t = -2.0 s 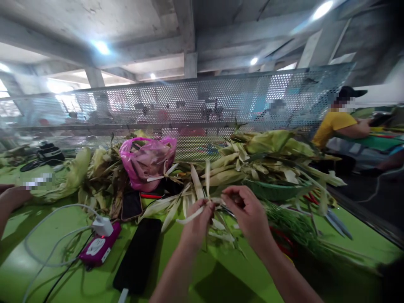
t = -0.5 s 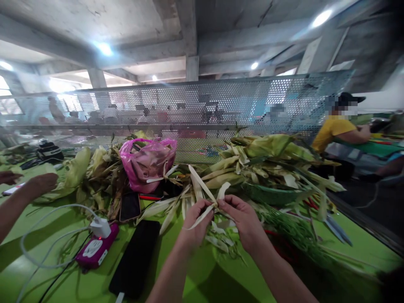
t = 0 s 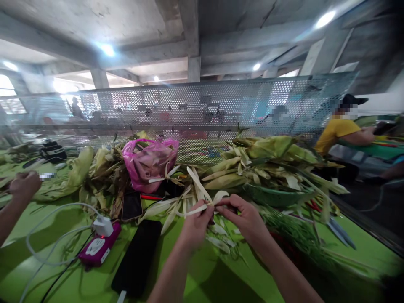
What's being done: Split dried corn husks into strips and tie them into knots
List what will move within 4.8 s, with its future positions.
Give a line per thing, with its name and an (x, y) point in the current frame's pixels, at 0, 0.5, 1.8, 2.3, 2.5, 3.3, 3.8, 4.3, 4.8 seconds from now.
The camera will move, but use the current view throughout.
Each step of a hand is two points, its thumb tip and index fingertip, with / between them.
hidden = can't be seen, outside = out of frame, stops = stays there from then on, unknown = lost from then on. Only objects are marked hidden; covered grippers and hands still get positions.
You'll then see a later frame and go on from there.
knotted pale corn husk strips: (211, 205) (210, 203) (219, 213) (214, 204) (212, 205) (214, 203) (212, 204) (209, 205) (216, 205)
right hand: (218, 207)/(216, 205) (216, 205)/(214, 208) (220, 206)/(220, 209) (216, 207)/(215, 196) (214, 207)/(213, 207) (219, 204)/(219, 207) (215, 206)/(222, 204) (213, 209)/(219, 208) (221, 201)/(221, 201)

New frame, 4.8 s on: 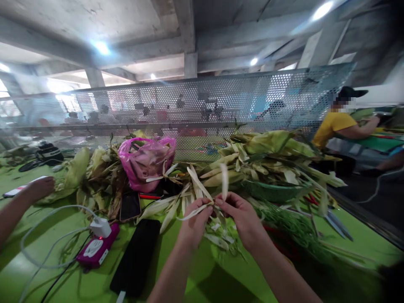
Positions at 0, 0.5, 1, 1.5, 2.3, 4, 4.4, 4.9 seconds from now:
knotted pale corn husk strips: (213, 203) (212, 202) (215, 200) (213, 202) (220, 207) (195, 202) (204, 202) (203, 202)
left hand: (214, 206)/(214, 206) (211, 204)/(208, 204) (211, 208)/(207, 206) (212, 206)/(208, 205) (222, 211)/(223, 219) unknown
right hand: (218, 198)/(218, 199) (213, 202)/(213, 202) (216, 200)/(216, 200) (215, 200)/(215, 201) (222, 195)/(221, 200) (199, 222)/(190, 211) (214, 205)/(212, 202) (213, 209)/(208, 204)

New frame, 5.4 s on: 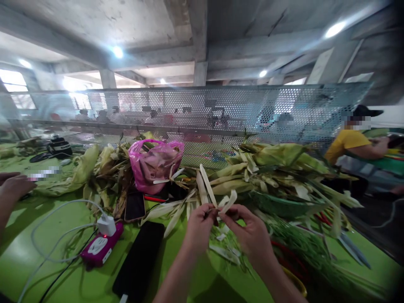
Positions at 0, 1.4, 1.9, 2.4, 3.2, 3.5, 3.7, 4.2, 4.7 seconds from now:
knotted pale corn husk strips: (217, 211) (216, 210) (215, 208) (224, 220) (218, 219) (218, 220) (218, 226) (217, 222) (222, 217)
right hand: (222, 213)/(221, 213) (222, 214)/(219, 210) (225, 210)/(221, 210) (240, 201)/(233, 198) (226, 217)/(225, 225) (224, 220)/(223, 227) (224, 224)/(221, 229) (220, 220)/(217, 215) (226, 214)/(221, 217)

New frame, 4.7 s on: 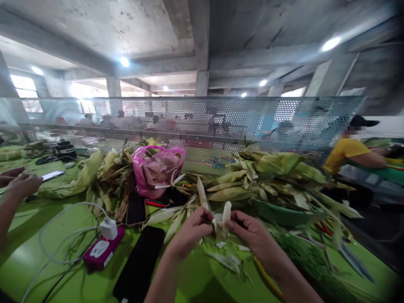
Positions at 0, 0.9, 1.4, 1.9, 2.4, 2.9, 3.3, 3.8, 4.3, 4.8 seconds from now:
knotted pale corn husk strips: (221, 223) (221, 224) (221, 224) (223, 224) (220, 223) (220, 220) (219, 220) (215, 213) (210, 207) (210, 209)
left hand: (214, 230)/(214, 221) (218, 222)/(219, 223) (220, 223)/(219, 225) (221, 224)/(218, 228) (218, 229)/(218, 225) (218, 226)/(217, 226) (219, 225)/(217, 226) (219, 219)/(215, 217) (215, 214)/(206, 215) (217, 216)/(207, 216)
right hand: (224, 220)/(220, 223) (222, 222)/(218, 223) (223, 223)/(220, 226) (223, 224)/(222, 229) (221, 220)/(226, 220) (227, 219)/(222, 208) (226, 220)/(222, 206) (223, 221)/(221, 213) (216, 226)/(215, 222) (218, 224)/(216, 221)

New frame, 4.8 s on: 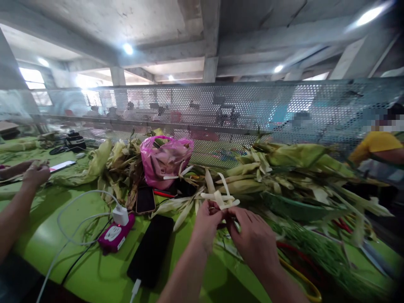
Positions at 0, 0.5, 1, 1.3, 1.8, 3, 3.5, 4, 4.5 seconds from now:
knotted pale corn husk strips: (222, 201) (220, 203) (219, 201) (215, 198) (222, 202) (233, 216) (252, 234) (232, 214) (228, 206)
left hand: (230, 208)/(219, 208) (227, 205)/(221, 208) (229, 205)/(221, 205) (217, 200)/(214, 200) (223, 202)/(219, 199) unknown
right hand: (230, 216)/(228, 214) (231, 215)/(226, 211) (232, 216)/(226, 213) (228, 225)/(225, 228) (233, 210)/(234, 206) (246, 204)/(257, 225) (248, 204)/(246, 206) (241, 208)/(242, 214) (239, 209)/(238, 207)

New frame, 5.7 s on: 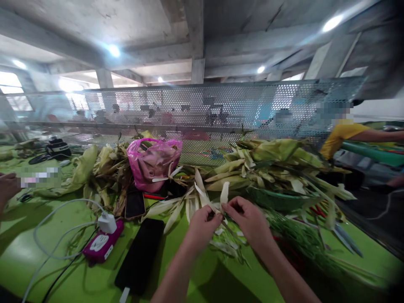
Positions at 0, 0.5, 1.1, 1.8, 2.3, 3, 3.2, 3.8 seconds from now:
knotted pale corn husk strips: (221, 211) (219, 211) (206, 199) (206, 204) (206, 205) (210, 209) (214, 208) (217, 208)
left hand: (227, 214)/(224, 217) (237, 224)/(238, 223) (206, 199)/(207, 194) (207, 200)/(211, 200) (207, 199)/(210, 202) (206, 199)/(211, 205) (214, 202)/(214, 212) (215, 202)/(217, 211)
right hand: (224, 204)/(229, 211) (221, 209)/(222, 213) (209, 217)/(212, 216) (216, 211)/(219, 215) (215, 212)/(212, 214) (219, 204)/(215, 204) (223, 203)/(221, 206) (221, 203)/(218, 205)

